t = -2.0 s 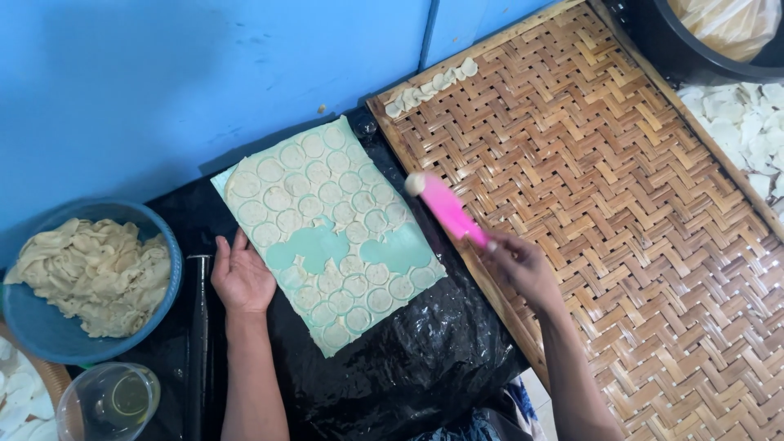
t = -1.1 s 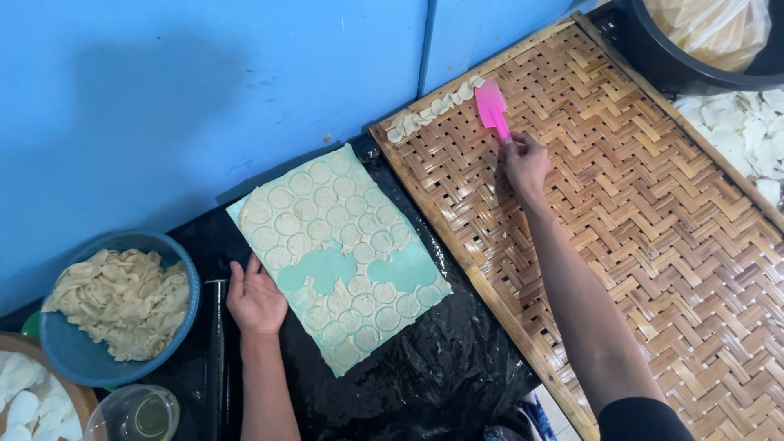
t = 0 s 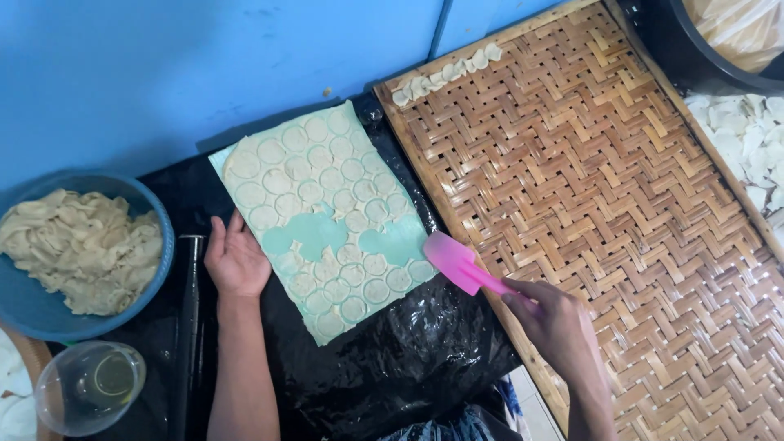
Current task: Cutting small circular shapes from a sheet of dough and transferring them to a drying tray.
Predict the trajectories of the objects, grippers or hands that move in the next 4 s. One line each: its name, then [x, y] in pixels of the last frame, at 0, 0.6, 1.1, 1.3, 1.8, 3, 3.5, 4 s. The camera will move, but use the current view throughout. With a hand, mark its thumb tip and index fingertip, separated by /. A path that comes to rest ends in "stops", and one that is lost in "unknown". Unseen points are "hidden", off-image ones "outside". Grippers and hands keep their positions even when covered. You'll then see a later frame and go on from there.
pink spatula: [466, 269] [466, 279] [457, 284] [455, 283] [460, 261] [535, 59] [552, 53] [487, 205]
mint green board with dough sheet: [325, 220] [321, 218] [321, 217] [321, 218] [322, 218] [339, 211] [341, 214] [349, 218]
small dough disc: [420, 271] [420, 271] [417, 271] [415, 269] [422, 242] [523, 28] [516, 34] [516, 34]
left hand: [211, 219]/[251, 193] [209, 216]/[250, 190] [207, 215]/[250, 191] [206, 217]/[250, 190] [206, 216]/[249, 190] [220, 201]/[261, 178] [224, 202]/[263, 180] [253, 213]/[274, 186]
right hand: [506, 296]/[507, 281] [504, 308]/[506, 293] [499, 311]/[500, 295] [498, 310]/[498, 294] [506, 300]/[494, 293] [544, 94]/[545, 90] [562, 96]/[569, 73] [508, 255]/[515, 236]

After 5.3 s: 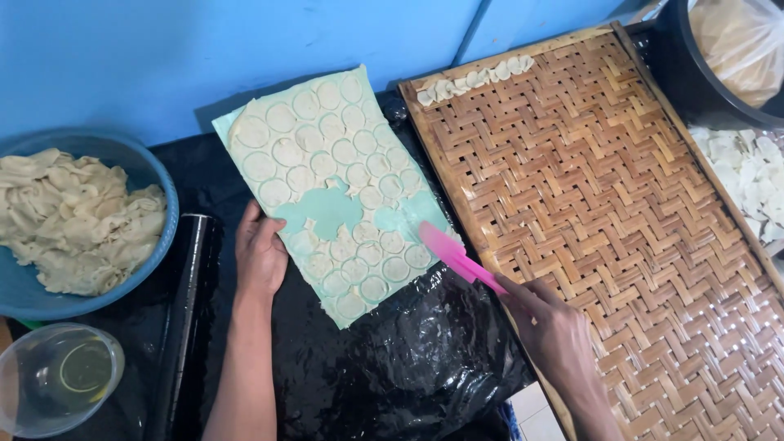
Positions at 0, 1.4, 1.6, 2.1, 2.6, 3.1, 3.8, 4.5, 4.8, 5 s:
pink spatula: [458, 258] [465, 247] [481, 250] [446, 240] [472, 238] [474, 271] [457, 273] [477, 187] [461, 133] [457, 130]
small dough disc: [418, 256] [418, 256] [418, 256] [418, 256] [418, 256] [418, 256] [419, 263] [451, 158] [434, 110] [424, 112]
right hand: [505, 301]/[499, 277] [523, 281]/[509, 259] [529, 281]/[527, 261] [497, 271]/[494, 256] [509, 272]/[511, 255] [517, 297]/[521, 283] [508, 297]/[505, 283] [515, 230]/[505, 221] [492, 175]/[487, 165] [487, 169]/[482, 161]

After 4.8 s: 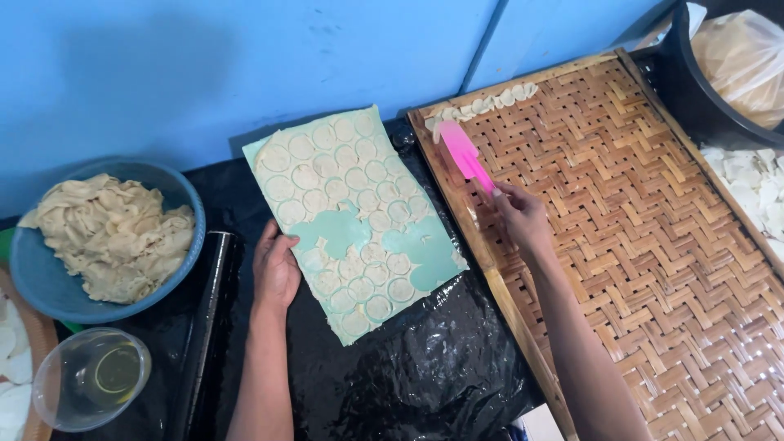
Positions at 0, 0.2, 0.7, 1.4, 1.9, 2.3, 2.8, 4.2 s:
pink spatula: [464, 154] [461, 151] [436, 211] [446, 275] [436, 276] [449, 249] [467, 156] [455, 296]
small dough disc: [399, 263] [399, 263] [399, 263] [399, 263] [395, 266] [410, 226] [443, 125] [439, 135]
right hand: [496, 193]/[492, 184] [490, 187]/[486, 180] [481, 241]/[480, 230] [488, 295]/[491, 281] [481, 295]/[482, 285] [492, 287]/[485, 283] [493, 192]/[492, 188] [499, 321]/[505, 307]

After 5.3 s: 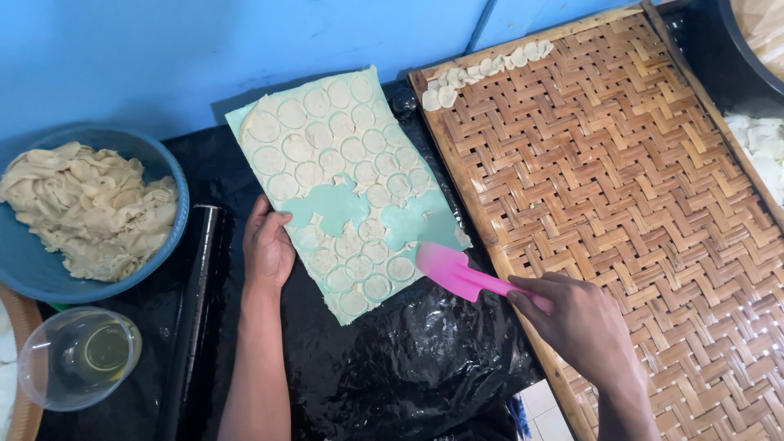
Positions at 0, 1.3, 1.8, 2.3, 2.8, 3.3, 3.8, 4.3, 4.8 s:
pink spatula: [461, 274] [431, 283] [466, 210] [493, 115] [495, 117] [450, 199] [427, 271] [419, 276] [414, 273]
small dough disc: [401, 268] [386, 279] [422, 186] [467, 79] [464, 90] stops
right hand: [505, 296]/[512, 282] [492, 299]/[483, 285] [519, 252]/[510, 245] [518, 159]/[515, 151] [519, 158]/[525, 148] [503, 235]/[504, 220] [479, 300]/[482, 283] [464, 299]/[469, 284] [468, 303]/[466, 292]

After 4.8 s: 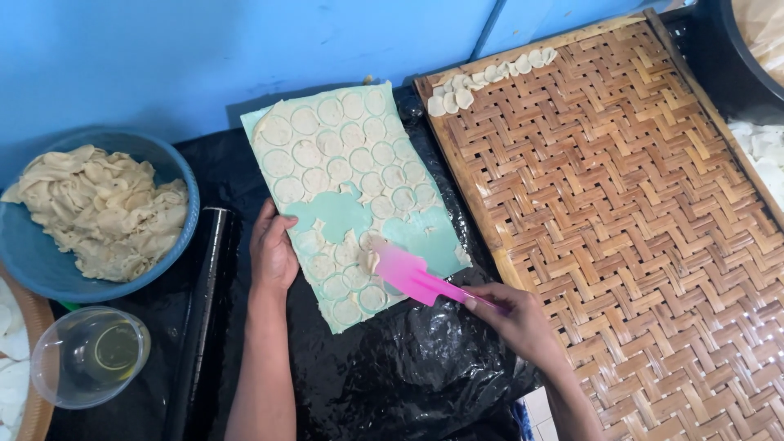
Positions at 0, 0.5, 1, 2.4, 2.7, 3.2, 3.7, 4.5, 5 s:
pink spatula: [416, 277] [496, 158] [505, 125] [586, 213] [567, 224] [551, 219] [470, 267] [461, 300] [443, 300]
mint green board with dough sheet: [355, 206] [358, 206] [362, 208] [347, 192] [351, 195] [418, 187] [436, 210] [431, 204] [428, 202]
small dough disc: [371, 260] [467, 122] [481, 92] [477, 102] stops
left hand: [292, 218]/[293, 192] [295, 218]/[298, 193] [297, 218]/[298, 191] [293, 210]/[298, 184] [295, 212]/[302, 187] [359, 192]/[370, 167] [357, 186]/[382, 175] [343, 183]/[377, 174] [338, 185]/[372, 174]
right hand: [470, 306]/[468, 295] [528, 208]/[524, 203] [528, 166]/[527, 161] [583, 266]/[569, 271] [573, 279]/[559, 282] [569, 283]/[554, 277] [523, 315]/[517, 299] [505, 327]/[512, 316] [496, 324]/[493, 310]

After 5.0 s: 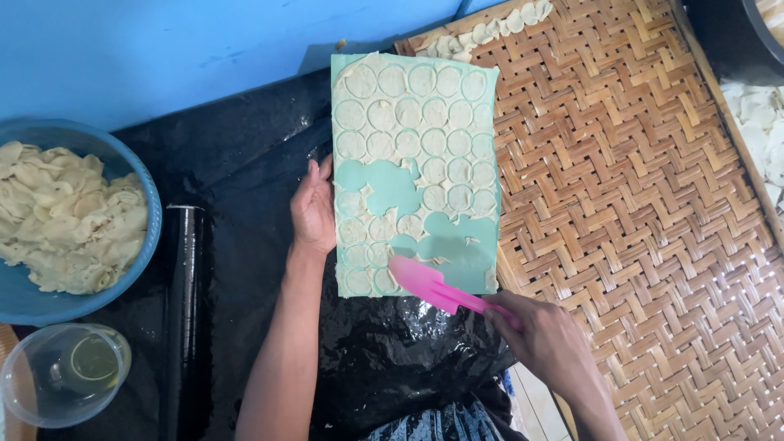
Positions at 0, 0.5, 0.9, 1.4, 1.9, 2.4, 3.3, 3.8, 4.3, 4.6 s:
pink spatula: [432, 288] [427, 292] [471, 246] [534, 124] [509, 84] [510, 84] [423, 209] [375, 301] [375, 298] [396, 298]
mint green board with dough sheet: [415, 178] [414, 182] [414, 194] [364, 198] [369, 202] [369, 203] [360, 186] stops
small dough disc: [387, 281] [382, 284] [431, 218] [516, 82] [489, 46] [487, 49] hidden hidden hidden hidden
left hand: [309, 161]/[350, 144] [305, 163]/[346, 148] [335, 188]/[343, 151] [293, 202]/[289, 169] [296, 201]/[292, 168] [297, 201]/[293, 169] [285, 191]/[280, 155] [290, 191]/[283, 158] stops
right hand: [488, 315]/[485, 297] [485, 314]/[479, 313] [518, 289]/[504, 289] [553, 184]/[544, 182] [528, 132]/[517, 135] [528, 129]/[521, 131] [473, 259]/[471, 248] [434, 333]/[431, 315] [430, 333]/[428, 313] [455, 339]/[455, 323]

